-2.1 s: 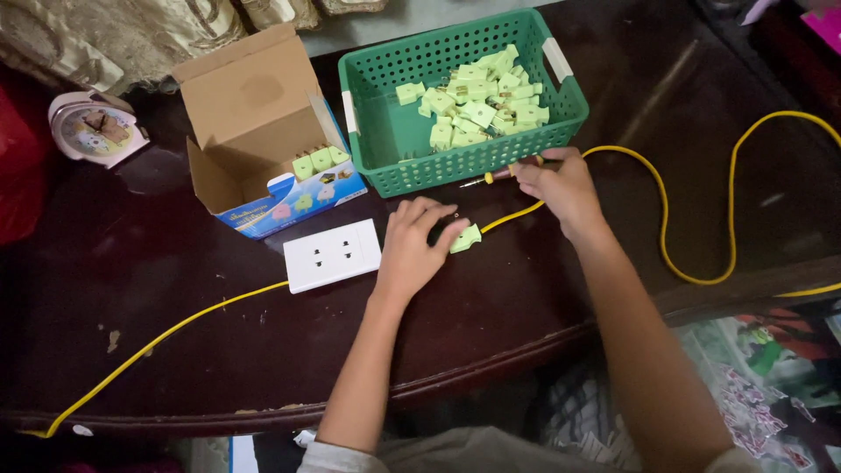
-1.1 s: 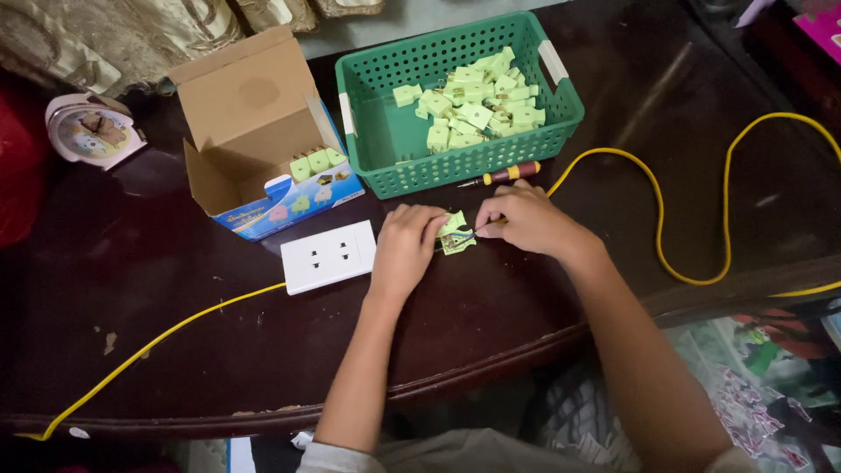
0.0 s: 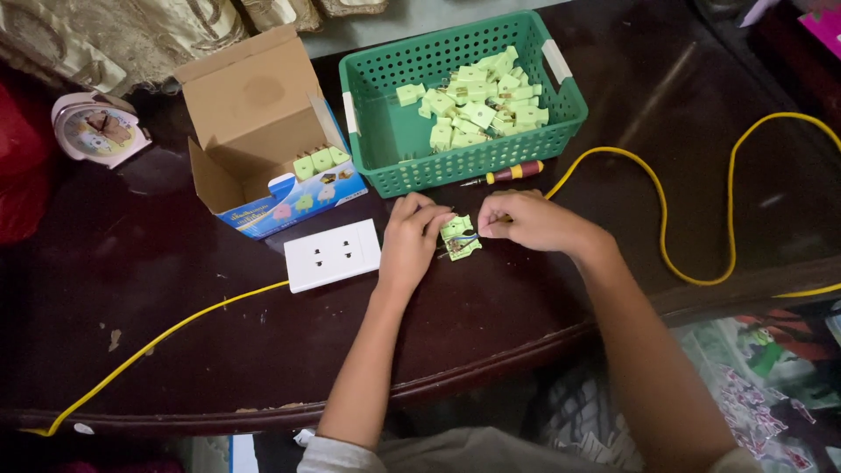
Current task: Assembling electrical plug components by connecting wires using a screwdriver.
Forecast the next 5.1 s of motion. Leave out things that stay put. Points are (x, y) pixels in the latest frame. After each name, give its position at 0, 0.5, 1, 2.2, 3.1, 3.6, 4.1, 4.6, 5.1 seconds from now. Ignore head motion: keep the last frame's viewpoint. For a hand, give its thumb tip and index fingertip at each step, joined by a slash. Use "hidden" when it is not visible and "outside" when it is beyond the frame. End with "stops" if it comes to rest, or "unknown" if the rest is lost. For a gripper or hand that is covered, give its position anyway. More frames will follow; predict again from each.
maroon and yellow screwdriver: (505, 173) (505, 173) (505, 173) (505, 173) (505, 173) (505, 173) (505, 173) (490, 176) (487, 176)
yellow electrical cable: (661, 192) (660, 188) (658, 184) (656, 188) (658, 185) (657, 188) (680, 180) (662, 188) (664, 188)
metal plug pin: hidden hidden (451, 200) (445, 215) (449, 209) (444, 208) (426, 189) (433, 193) (433, 191)
metal plug pin: hidden hidden (451, 209) (418, 217) hidden hidden (422, 217) stops
left hand: (453, 213)/(449, 214) (439, 203)/(442, 200) (439, 202)/(442, 195) (411, 213)/(406, 221) (445, 214)/(445, 207) (444, 215)/(445, 212) (417, 198)/(421, 190) (423, 199)/(426, 191) (425, 202)/(423, 191)
right hand: (484, 235)/(483, 235) (485, 213)/(480, 209) (495, 198)/(490, 192) (487, 205)/(481, 199) (490, 199)/(486, 193) (479, 201)/(475, 196) (502, 177)/(508, 173) (502, 185)/(507, 175) (502, 187)/(512, 179)

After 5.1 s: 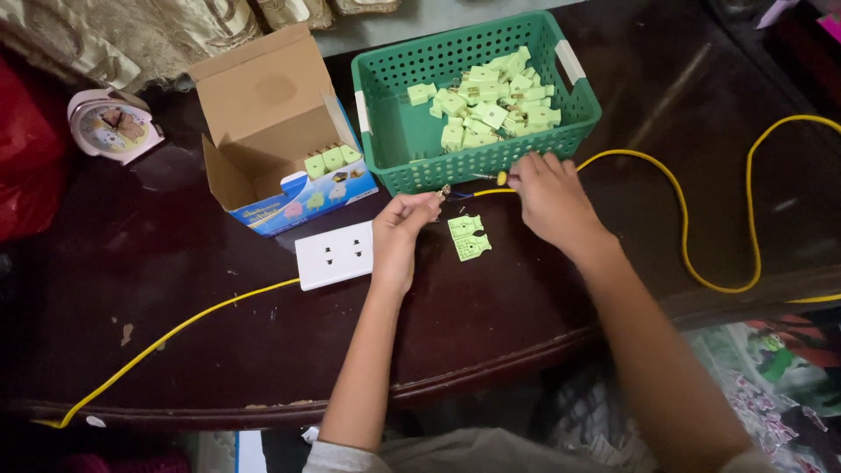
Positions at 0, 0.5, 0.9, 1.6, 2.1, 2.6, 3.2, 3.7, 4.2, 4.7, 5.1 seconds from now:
maroon and yellow screwdriver: (506, 179) (485, 200) stops
left hand: (436, 203)/(434, 192) (430, 199)/(427, 183) (434, 200)/(431, 187) (441, 202)/(439, 189) (439, 202)/(437, 189) (445, 206)/(442, 193) (449, 210)/(447, 195) stops
right hand: (512, 189)/(522, 181) (472, 214)/(477, 195) (473, 209)/(473, 194) (478, 197)/(473, 191) (478, 200)/(474, 195) (481, 215)/(484, 194) (480, 221)/(480, 189) (481, 212)/(483, 199) (473, 229)/(473, 191) (478, 226)/(490, 198) (478, 212)/(480, 201)

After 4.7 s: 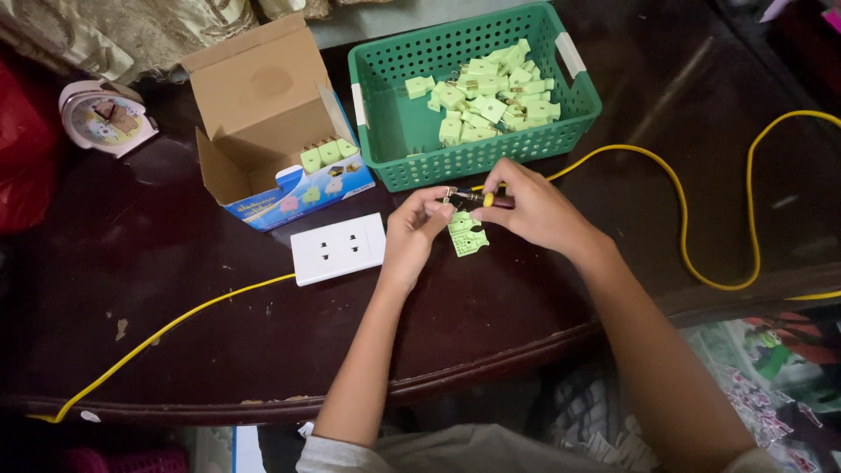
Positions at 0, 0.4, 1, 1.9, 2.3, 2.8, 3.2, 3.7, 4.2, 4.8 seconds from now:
yellow electrical cable: (679, 188) (681, 188) (676, 186) (675, 188) (674, 189) (670, 196) (666, 198) (672, 195) (663, 196) (668, 190)
right hand: (478, 221)/(490, 193) (478, 208)/(480, 196) (481, 218)/(488, 190) (483, 216)/(487, 193) (479, 202)/(477, 195) (477, 218)/(483, 197) (473, 227)/(480, 198) (477, 211)/(474, 201) (479, 222)/(486, 196) (478, 224)/(479, 192)

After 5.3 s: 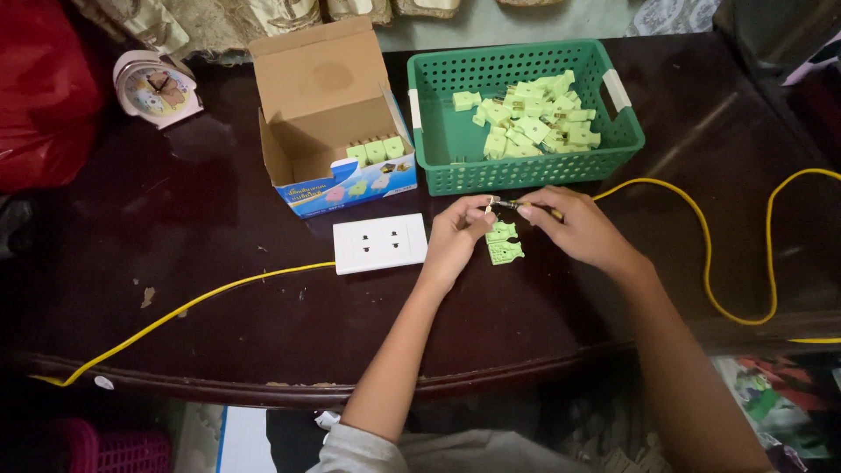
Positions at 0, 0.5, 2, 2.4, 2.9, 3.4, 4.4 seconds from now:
metal plug pin: (489, 206) (489, 206) (487, 207) (487, 208) (486, 206) (489, 198) (489, 249)
left hand: (494, 217)/(494, 201) (495, 218)/(494, 202) (493, 219)/(495, 200) (491, 219)/(494, 200) (491, 221)/(493, 201) (489, 211)/(489, 196) (471, 255)/(486, 257)
right hand: (523, 210)/(515, 203) (521, 227)/(528, 206) (518, 220)/(524, 205) (521, 218)/(522, 210) (517, 219)/(525, 200) (528, 214)/(535, 196) (526, 213)/(536, 194)

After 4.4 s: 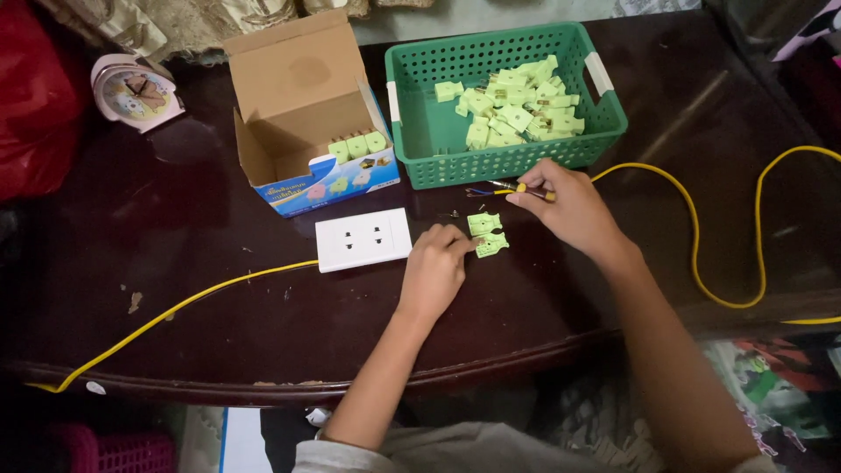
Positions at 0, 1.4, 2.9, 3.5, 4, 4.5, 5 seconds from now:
maroon and yellow screwdriver: (524, 189) (505, 201) (509, 202) stops
metal plug pin: (449, 214) (462, 195) (467, 200) stops
left hand: (459, 249)/(475, 251) (453, 203)/(457, 196) (466, 213)/(469, 195) stops
right hand: (513, 204)/(522, 185) (499, 214)/(504, 197) (502, 217)/(507, 199) (495, 227)/(505, 194) (496, 214)/(498, 201) (490, 231)/(500, 194) (494, 222)/(508, 203)

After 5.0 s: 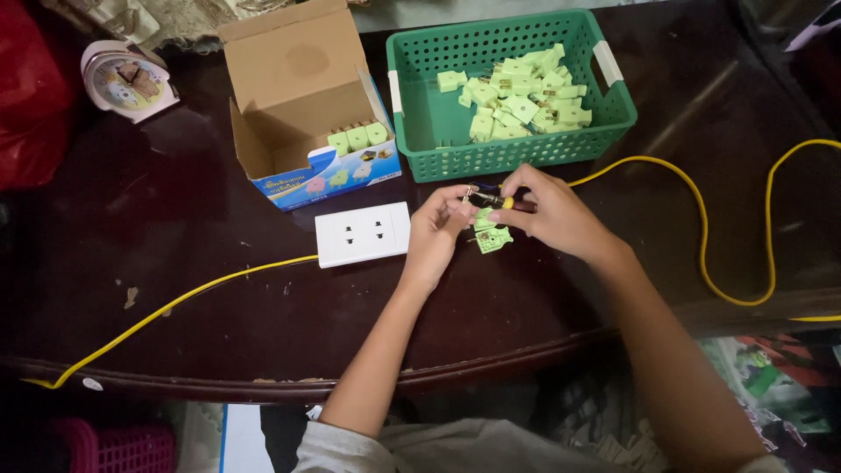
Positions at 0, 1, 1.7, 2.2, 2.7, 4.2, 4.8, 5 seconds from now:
right hand: (495, 217)/(510, 196) (493, 226)/(506, 194) (496, 197)/(489, 192) (491, 223)/(508, 199) (497, 194)/(503, 215) (496, 204)/(498, 209) (491, 212)/(501, 208) (496, 205)/(501, 211)

